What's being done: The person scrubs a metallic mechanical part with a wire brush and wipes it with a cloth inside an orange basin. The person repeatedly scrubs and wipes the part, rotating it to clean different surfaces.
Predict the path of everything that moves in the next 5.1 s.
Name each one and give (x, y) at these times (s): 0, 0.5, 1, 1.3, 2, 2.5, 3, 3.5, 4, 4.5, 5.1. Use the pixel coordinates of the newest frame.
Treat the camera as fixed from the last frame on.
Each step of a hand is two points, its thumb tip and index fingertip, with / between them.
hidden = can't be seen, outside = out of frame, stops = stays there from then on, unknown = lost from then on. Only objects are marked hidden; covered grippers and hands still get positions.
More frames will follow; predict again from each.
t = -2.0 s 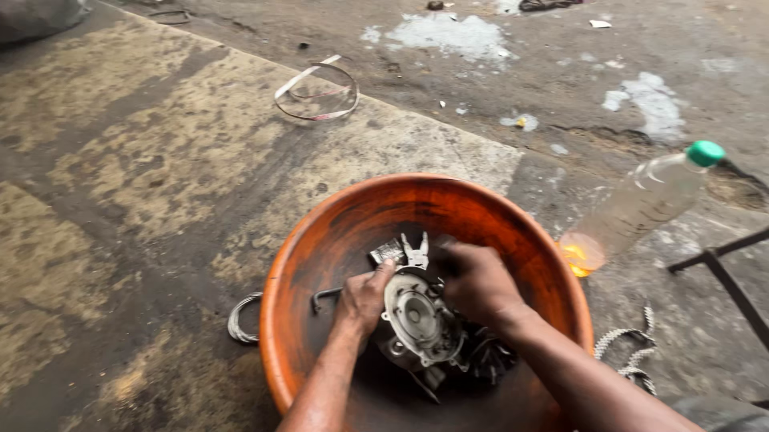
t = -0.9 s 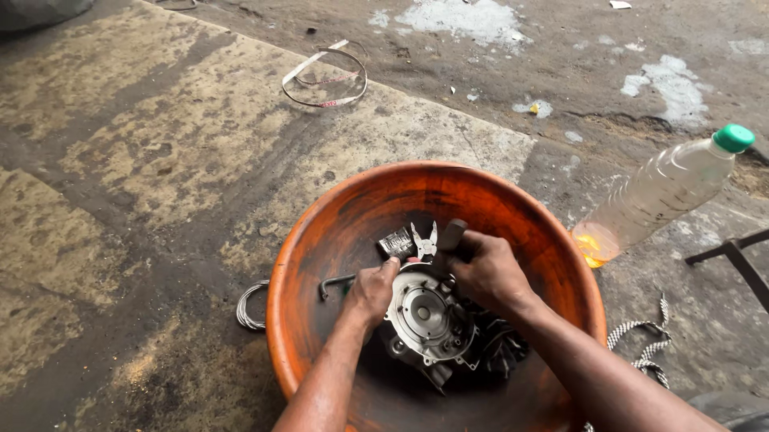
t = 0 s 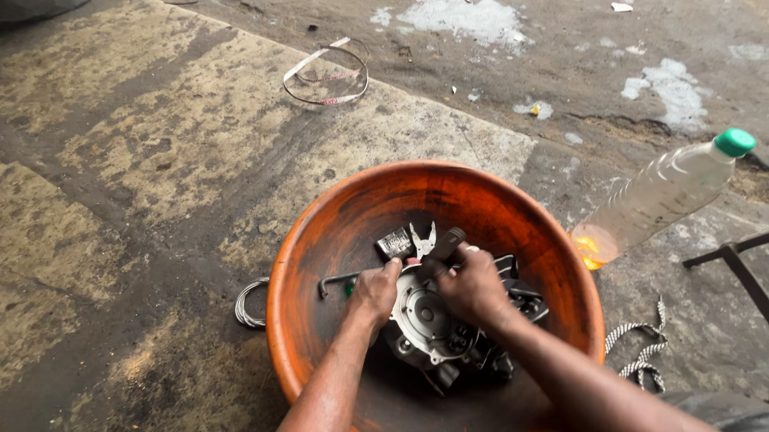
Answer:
flat dark metal scraper blade: (440, 254) (431, 261) (418, 265) (421, 268) (425, 260) (420, 267) (411, 275) (409, 278) (433, 271) (431, 280) (421, 284)
left hand: (394, 258)/(398, 287) (396, 257)/(395, 281) (395, 257)/(398, 289) (395, 257)/(394, 282) (397, 257)/(400, 291) (399, 258)/(397, 280) (397, 257)/(400, 281) (399, 259)/(414, 262) stops
right hand: (428, 264)/(426, 258) (431, 275)/(425, 262) (423, 280)/(410, 269) (417, 278)/(410, 266) (427, 275)/(416, 263) (422, 278)/(408, 267) (411, 285)/(401, 276) (410, 301)/(404, 280) (415, 285)/(409, 269) (412, 295)/(409, 288) (408, 295)/(402, 287)

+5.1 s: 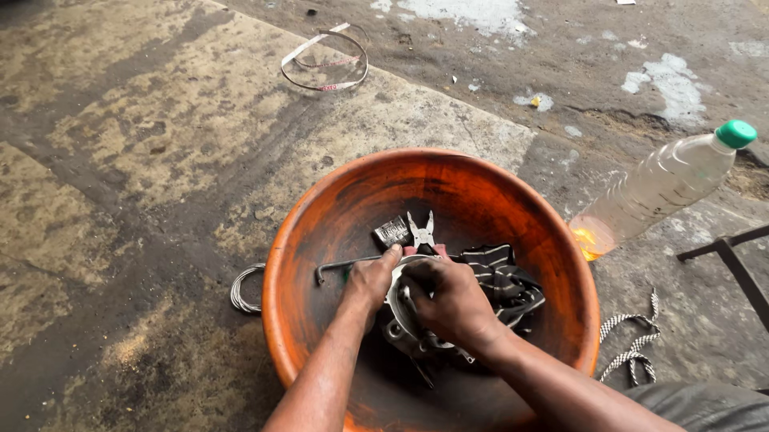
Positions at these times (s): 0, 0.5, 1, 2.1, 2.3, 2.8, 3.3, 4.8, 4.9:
flat dark metal scraper blade: (421, 274) (426, 265) (429, 268) (459, 242) (460, 233) (436, 254) (429, 256) hidden hidden
left hand: (398, 246)/(411, 254) (399, 246)/(410, 251) (398, 247)/(398, 266) (403, 247)/(413, 252) stops
right hand: (407, 284)/(401, 276) (412, 283)/(412, 278) (414, 278)/(412, 269) (454, 247)/(459, 249) (452, 230)/(452, 241) (429, 258)/(432, 260) (420, 256)/(424, 262) (418, 354)/(409, 308) (416, 350)/(408, 312)

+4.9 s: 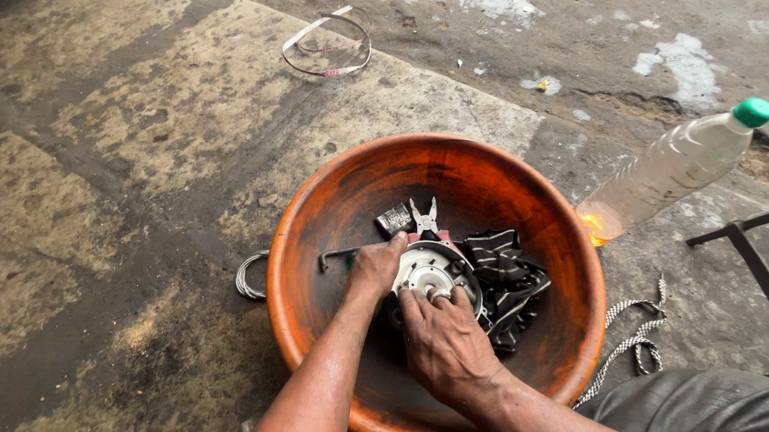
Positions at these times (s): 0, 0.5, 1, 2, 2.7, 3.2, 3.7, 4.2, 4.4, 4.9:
flat dark metal scraper blade: hidden hidden hidden hidden hidden (436, 242) (430, 253) (427, 253) (424, 252) (432, 256)
right hand: (418, 334)/(409, 297) (423, 334)/(408, 294) (425, 331)/(410, 292) (418, 325)/(407, 298) (411, 316)/(399, 288) (425, 251)/(424, 244) (415, 261)/(417, 251) (415, 262)/(416, 259) (413, 262)/(417, 255) (418, 259)/(425, 253)

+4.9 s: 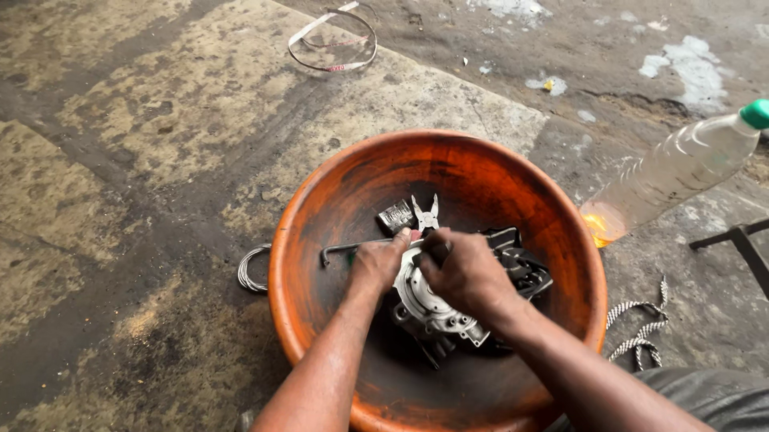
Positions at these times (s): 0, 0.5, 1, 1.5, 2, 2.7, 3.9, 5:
flat dark metal scraper blade: (434, 254) (438, 257) (456, 241) (501, 237) (488, 269) (462, 280) (471, 253) (455, 250)
right hand: (420, 257)/(427, 251) (433, 263)/(434, 259) (438, 241)/(442, 238) (504, 241)/(491, 228) (495, 269)/(495, 255) (476, 305)/(463, 278) (478, 260)/(471, 249) (458, 259)/(444, 238)

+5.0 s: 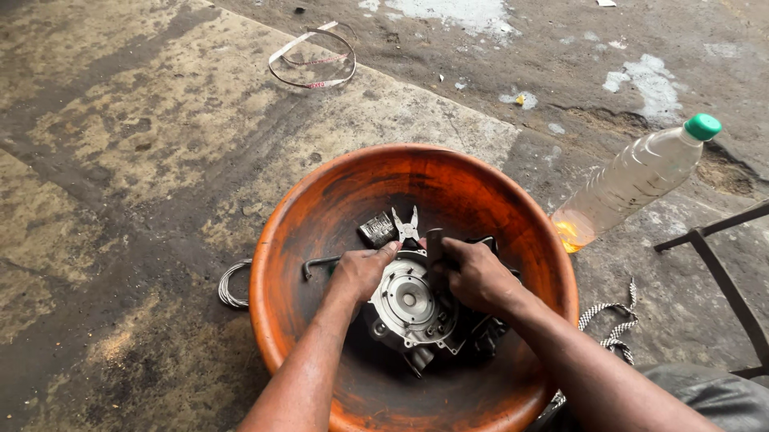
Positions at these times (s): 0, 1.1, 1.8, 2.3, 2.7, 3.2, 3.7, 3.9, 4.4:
flat dark metal scraper blade: (434, 258) (489, 240) (463, 256) (460, 261) (465, 256) (452, 255) (449, 263) (448, 261) (458, 256)
left hand: (398, 245)/(387, 260) (393, 241)/(387, 263) (390, 238)/(393, 246) (388, 237)/(388, 253) (389, 240)/(392, 245) (389, 240)/(384, 254) (392, 239)/(387, 250) (393, 238)/(390, 253) (400, 236)/(378, 233)
right hand: (436, 267)/(422, 247) (478, 257)/(476, 235) (454, 265)/(456, 261) (452, 267)/(451, 261) (454, 269)/(450, 265) (447, 263)/(445, 257) (448, 276)/(449, 269) (443, 273)/(438, 259) (450, 265)/(446, 258)

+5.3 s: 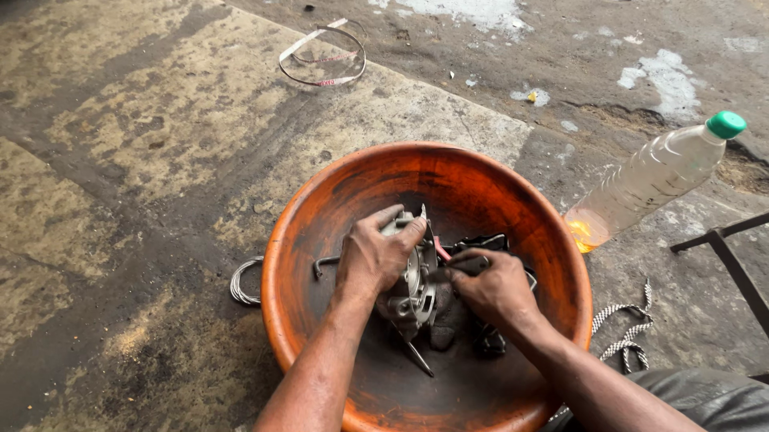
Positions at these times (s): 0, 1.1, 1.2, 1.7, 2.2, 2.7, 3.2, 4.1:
flat dark metal scraper blade: (459, 269) (437, 284) (437, 278) (437, 282) (438, 293) hidden hidden hidden
left hand: (420, 223)/(395, 210) (437, 226)/(407, 207) (431, 226)/(401, 212) (435, 227)/(407, 210) (434, 228)/(406, 210) (434, 236)/(411, 212) stops
right hand: (447, 270)/(449, 259) (445, 293)/(438, 283) (446, 288)/(436, 278) (444, 292)/(434, 285) (449, 301)/(434, 287) (439, 320)/(440, 312) (447, 307)/(440, 302) (457, 306)/(442, 295)

